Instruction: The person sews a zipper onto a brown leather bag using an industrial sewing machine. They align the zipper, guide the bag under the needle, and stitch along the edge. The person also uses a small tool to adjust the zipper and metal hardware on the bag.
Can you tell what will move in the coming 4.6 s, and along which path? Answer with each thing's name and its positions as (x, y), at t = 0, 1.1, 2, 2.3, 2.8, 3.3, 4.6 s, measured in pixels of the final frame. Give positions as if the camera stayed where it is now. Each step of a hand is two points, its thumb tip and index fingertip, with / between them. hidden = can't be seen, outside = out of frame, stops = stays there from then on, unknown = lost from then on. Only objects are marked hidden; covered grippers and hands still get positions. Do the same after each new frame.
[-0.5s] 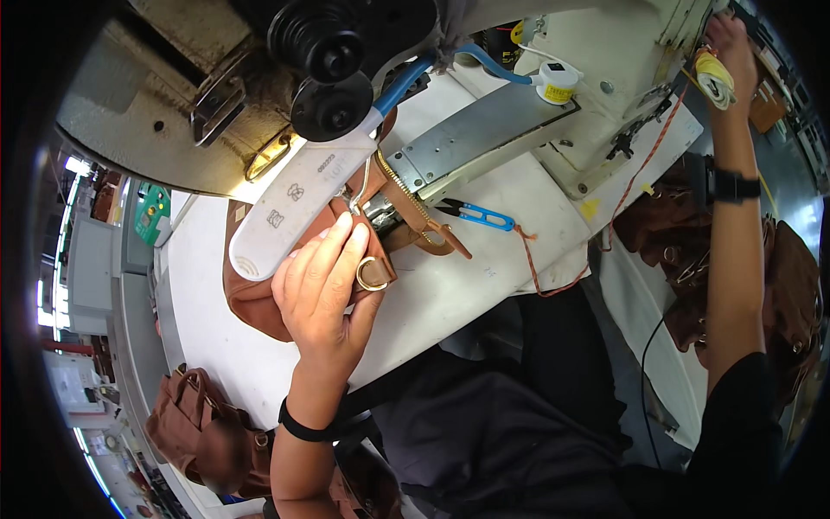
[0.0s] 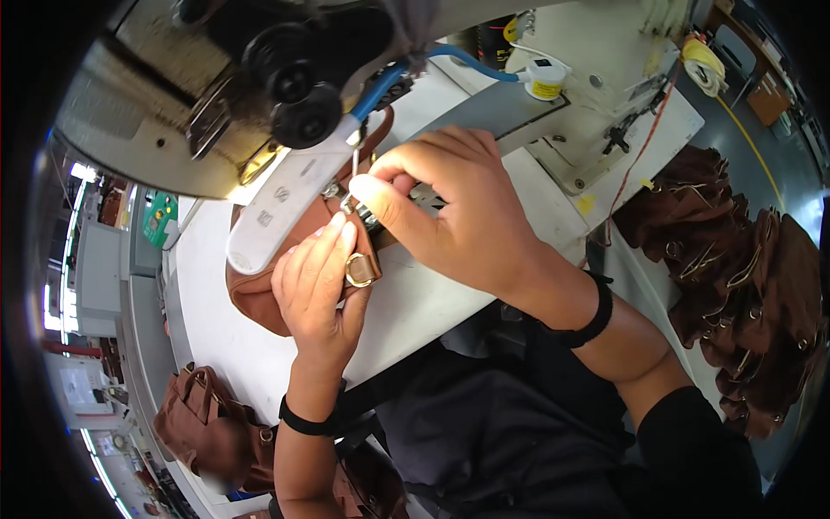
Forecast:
brown leather bag with brass zipper and ring: (298, 247) (297, 251) (305, 240) (311, 243) (304, 266) (304, 277) (306, 262)
left hand: (361, 272)/(350, 229) (369, 269)/(347, 220) (363, 268)/(347, 241) (364, 274)/(348, 250) (371, 277)/(353, 262) (378, 285)/(361, 281) (355, 244)/(346, 244)
right hand: (371, 195)/(392, 194) (366, 185)/(386, 176) (412, 236)/(403, 234) (391, 268)/(379, 252) (387, 260)/(389, 280) (393, 262)/(377, 261) (388, 242)/(371, 247)

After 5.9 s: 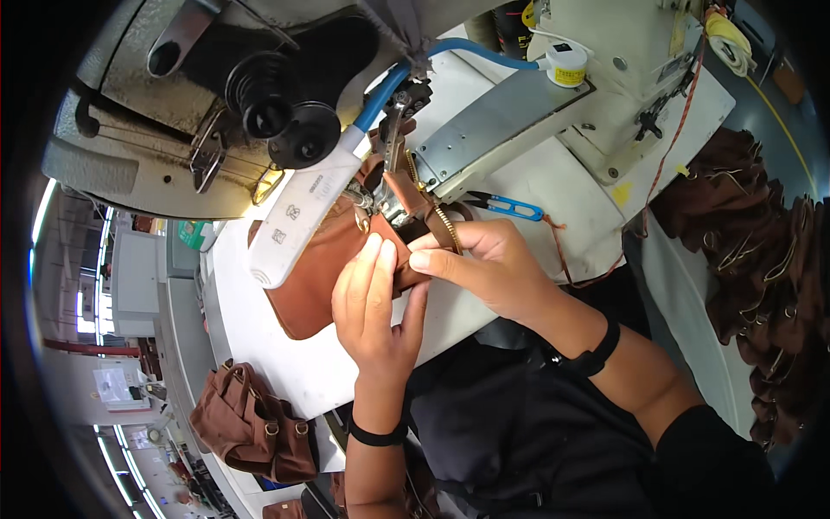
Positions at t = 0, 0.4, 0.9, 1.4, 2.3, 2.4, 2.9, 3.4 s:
brown leather bag with brass zipper and ring: (344, 257) (341, 259) (344, 246) (339, 246) (339, 258) (334, 252) (329, 250) (335, 233)
left hand: (416, 279)/(388, 245) (425, 272)/(382, 237) (416, 272)/(375, 236) (382, 266)/(380, 234) (386, 281)/(381, 234) (383, 278)/(377, 226) (383, 274)/(377, 224) (375, 279)/(380, 228)
right hand: (420, 257)/(405, 255) (418, 245)/(399, 250) (440, 165)/(416, 226) (407, 242)/(407, 253) (408, 240)/(403, 263) (403, 227)/(399, 254) (413, 205)/(441, 241) (426, 191)/(397, 184)

